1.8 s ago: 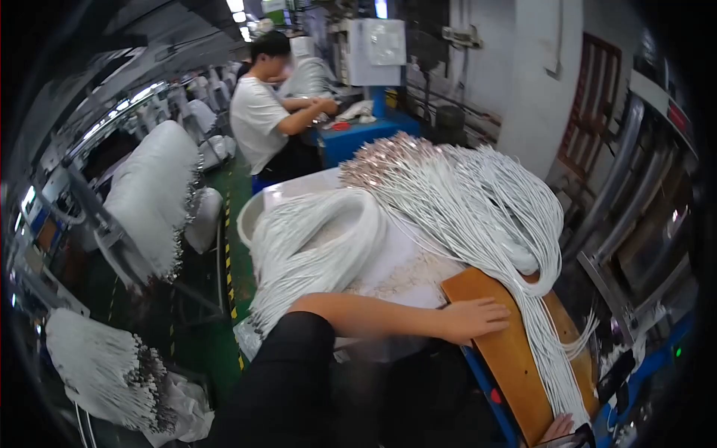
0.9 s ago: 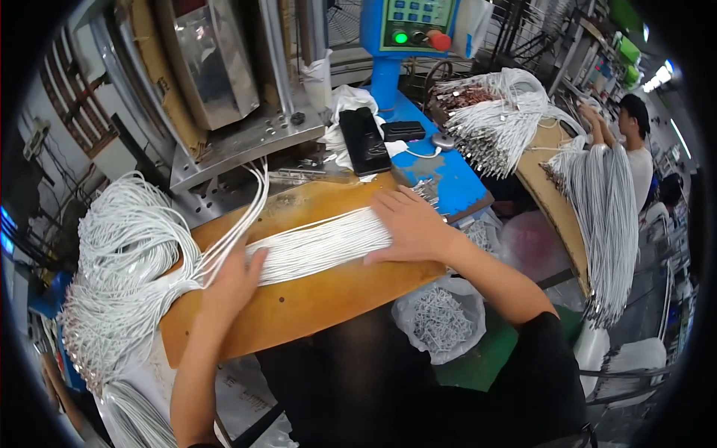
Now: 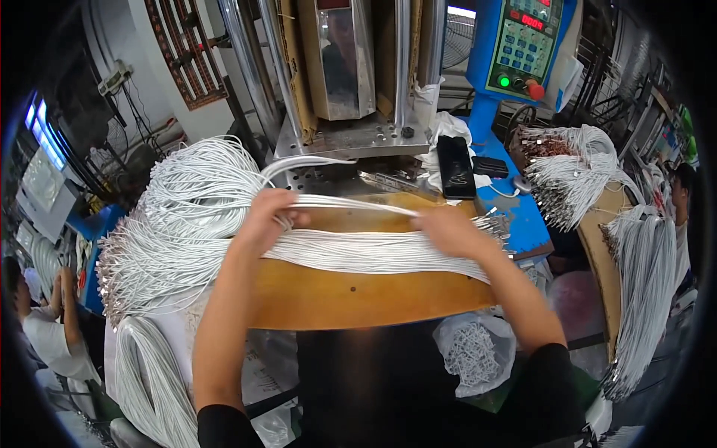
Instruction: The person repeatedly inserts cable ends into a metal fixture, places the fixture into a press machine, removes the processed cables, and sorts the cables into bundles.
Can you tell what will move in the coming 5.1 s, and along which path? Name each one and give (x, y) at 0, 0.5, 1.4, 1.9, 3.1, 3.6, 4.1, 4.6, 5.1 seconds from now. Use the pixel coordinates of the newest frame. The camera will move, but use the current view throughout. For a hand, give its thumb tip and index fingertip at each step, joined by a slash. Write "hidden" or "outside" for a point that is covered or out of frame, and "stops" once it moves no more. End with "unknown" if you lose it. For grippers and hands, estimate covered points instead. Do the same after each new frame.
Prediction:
metal fixture bar: (394, 185) (394, 185) (402, 189) (399, 192) (400, 199) (405, 204) (429, 222) stops
small bunch of white cables: (294, 164) (294, 164) (294, 164) (294, 164) (294, 164) (294, 164) (294, 164) (364, 187) (342, 185)
small bunch of white cables: (345, 204) (385, 291) (377, 287) (384, 285) (391, 287) stops
left hand: (305, 208)/(310, 217) (428, 228)/(426, 244) (408, 231)/(408, 229) (405, 220)/(404, 228) (391, 213)/(391, 219) (393, 217)/(391, 219) (355, 187)/(347, 185) (375, 174)/(380, 183) (371, 197)/(380, 207)
right hand: (420, 228)/(419, 222) (431, 214)/(419, 202) (424, 199)/(417, 213) (419, 204)/(408, 202) (420, 216)/(418, 211) (422, 218)/(420, 211) (429, 193)/(434, 190) (395, 143)/(392, 132) (391, 157)/(398, 157)

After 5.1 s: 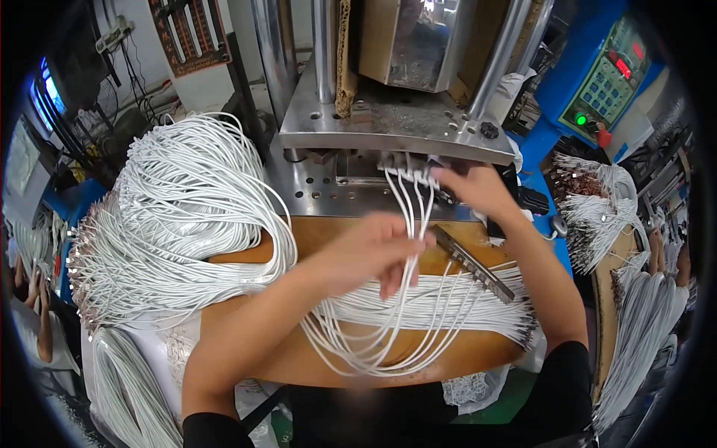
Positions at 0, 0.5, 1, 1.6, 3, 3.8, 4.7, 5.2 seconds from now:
metal fixture bar: (472, 263) (472, 263) (462, 239) hidden hidden hidden hidden hidden
metal fixture bar: (419, 172) (438, 204) (449, 210) stops
small bunch of white cables: (412, 246) (215, 190) hidden hidden hidden hidden hidden hidden
small bunch of white cables: (426, 347) (426, 347) (434, 330) (412, 240) (418, 226) stops
white plastic molding runner: (408, 174) (441, 217) (444, 220) (444, 220) (444, 220) (444, 220) hidden hidden
left hand: (423, 237)/(428, 248) (208, 179)/(200, 196) (430, 233)/(417, 217) (414, 196)/(405, 196) (290, 365)/(300, 333) (415, 366)/(424, 315) (356, 273)/(346, 260) (362, 263)/(353, 262)
right hand: (436, 171)/(441, 170) (458, 217)/(472, 217) (497, 254)/(498, 249) (443, 138)/(437, 126) (471, 364)/(470, 325) (468, 294)/(472, 240) (451, 321)/(458, 265) (513, 263)/(511, 256)

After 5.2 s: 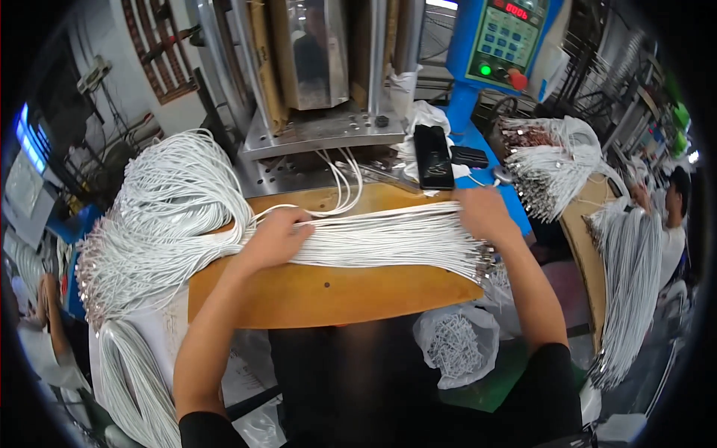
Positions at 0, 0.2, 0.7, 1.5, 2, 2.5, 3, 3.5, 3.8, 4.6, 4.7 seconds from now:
metal fixture bar: (383, 176) (383, 176) (383, 176) (385, 189) (372, 184) (371, 195) (379, 190) (375, 200) (380, 187) (408, 216) (408, 216)
small bunch of white cables: (348, 193) (348, 193) (348, 193) (348, 193) (348, 193) (348, 193) (348, 193) (348, 193) (348, 193) (348, 193) (357, 181)
small bunch of white cables: (381, 213) (356, 216) (372, 287) (357, 274) (365, 275) (366, 277) (367, 278) (366, 281) (364, 275) (373, 286) (373, 286)
left hand: (308, 224)/(303, 226) (313, 219)/(311, 222) (413, 253)/(413, 261) (386, 210)/(386, 217) (391, 224)/(388, 230) (390, 222)/(386, 230) (384, 213)/(381, 222) (384, 214)/(383, 225) (366, 200)/(371, 208) (333, 168)/(339, 167) (359, 166)/(366, 166)
right hand: (451, 211)/(449, 207) (411, 226)/(409, 218) (402, 226)/(391, 210) (397, 204)/(390, 205) (396, 203)/(386, 202) (398, 208)/(386, 202) (402, 211)/(401, 209) (397, 216)/(394, 206) (402, 211)/(399, 204) (377, 149)/(381, 146) (367, 131)/(367, 123)

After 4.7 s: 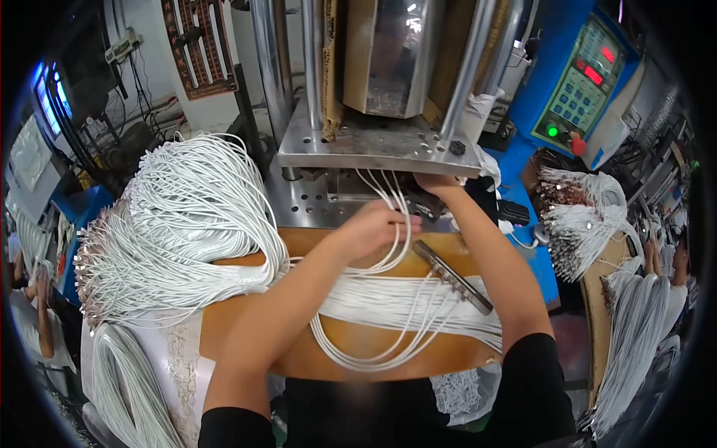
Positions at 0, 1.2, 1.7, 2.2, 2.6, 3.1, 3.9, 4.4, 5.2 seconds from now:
metal fixture bar: (453, 277) (453, 277) (440, 268) hidden hidden hidden hidden hidden hidden
small bunch of white cables: (409, 345) (409, 345) (402, 337) (383, 255) (379, 242) (380, 242) (375, 234) stops
left hand: (395, 209)/(402, 208) (317, 250)/(309, 243) (410, 260)/(406, 239) (400, 225)/(388, 226) (370, 205)/(364, 192) (362, 183)/(355, 164) (283, 358)/(294, 326) (299, 366)/(299, 328) (348, 306)/(341, 280)
right hand: (402, 165)/(403, 156) (424, 222)/(433, 221) (461, 286)/(468, 279) (408, 166)/(406, 155) (401, 173)/(396, 161) (373, 180)/(366, 164) (455, 357)/(455, 318) (451, 343)/(452, 316) (476, 323)/(464, 266)

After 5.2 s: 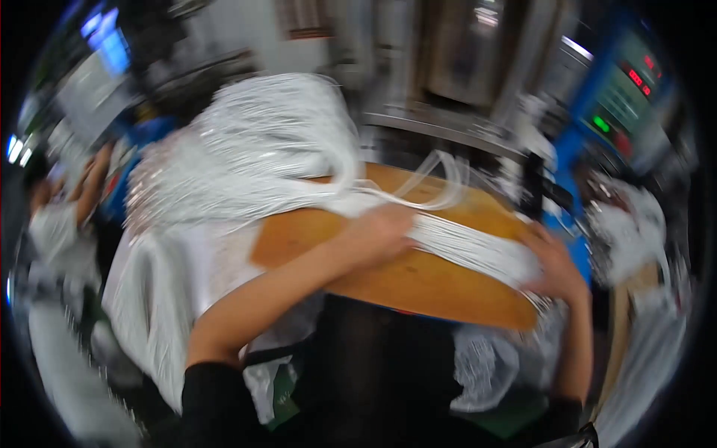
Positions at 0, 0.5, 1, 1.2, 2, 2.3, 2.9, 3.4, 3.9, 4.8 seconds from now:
metal fixture bar: (499, 188) (499, 188) (499, 188) (499, 188) (500, 197) (502, 199) (488, 191) (489, 189) (485, 197) (496, 200)
small bunch of white cables: hidden hidden (465, 231) (447, 217) (442, 275) (440, 281) (438, 285) (444, 283) stops
left hand: (421, 247)/(421, 222) (423, 230)/(417, 224) (423, 214)/(418, 215) (396, 197)/(389, 218) (486, 217)/(487, 224) (485, 234)/(487, 232) (486, 237)/(484, 242) (485, 240)/(486, 241) (485, 231)/(487, 232) (479, 201)/(475, 211)
right hand: (526, 300)/(529, 242) (524, 264)/(527, 249) (511, 264)/(510, 249) (519, 255)/(519, 243) (511, 210)/(504, 198) (507, 219)/(497, 216) (506, 216)/(494, 210) (508, 214)/(496, 205) (506, 218)/(495, 211) (503, 227)/(501, 220)

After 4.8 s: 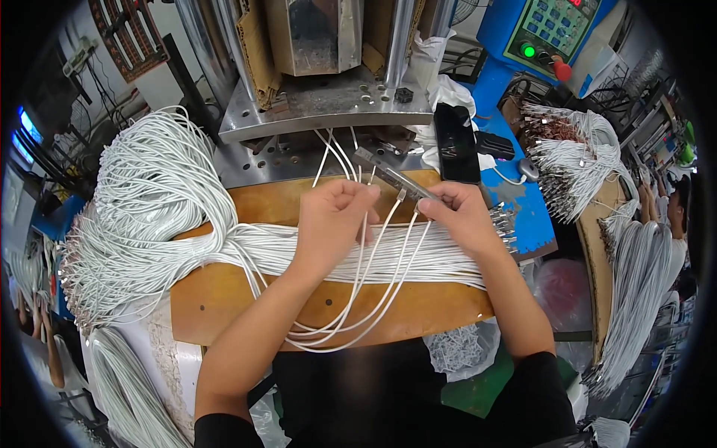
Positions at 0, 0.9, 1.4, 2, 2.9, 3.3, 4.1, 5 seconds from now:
metal fixture bar: (401, 180) (386, 195) (415, 216) (415, 216) (419, 221) (368, 133) hidden hidden
small bunch of white cables: (342, 160) (342, 160) (342, 160) (327, 161) hidden hidden hidden hidden
small bunch of white cables: (367, 308) (372, 314) (376, 319) (376, 319) (372, 319) (382, 214) (351, 196) (354, 201)
left hand: (378, 193)/(377, 206) (400, 225)/(394, 207) (334, 146)/(336, 146) (337, 134)/(351, 144) (305, 220)/(298, 204) (404, 229)/(392, 215) (318, 143)/(301, 142) (312, 122)/(309, 119)
right hand: (420, 210)/(416, 201) (412, 215)/(410, 205) (381, 135)/(390, 133) (372, 106)/(373, 101) (455, 245)/(460, 240) (409, 136)/(409, 134) (360, 120)/(362, 108) (320, 111)/(324, 109)

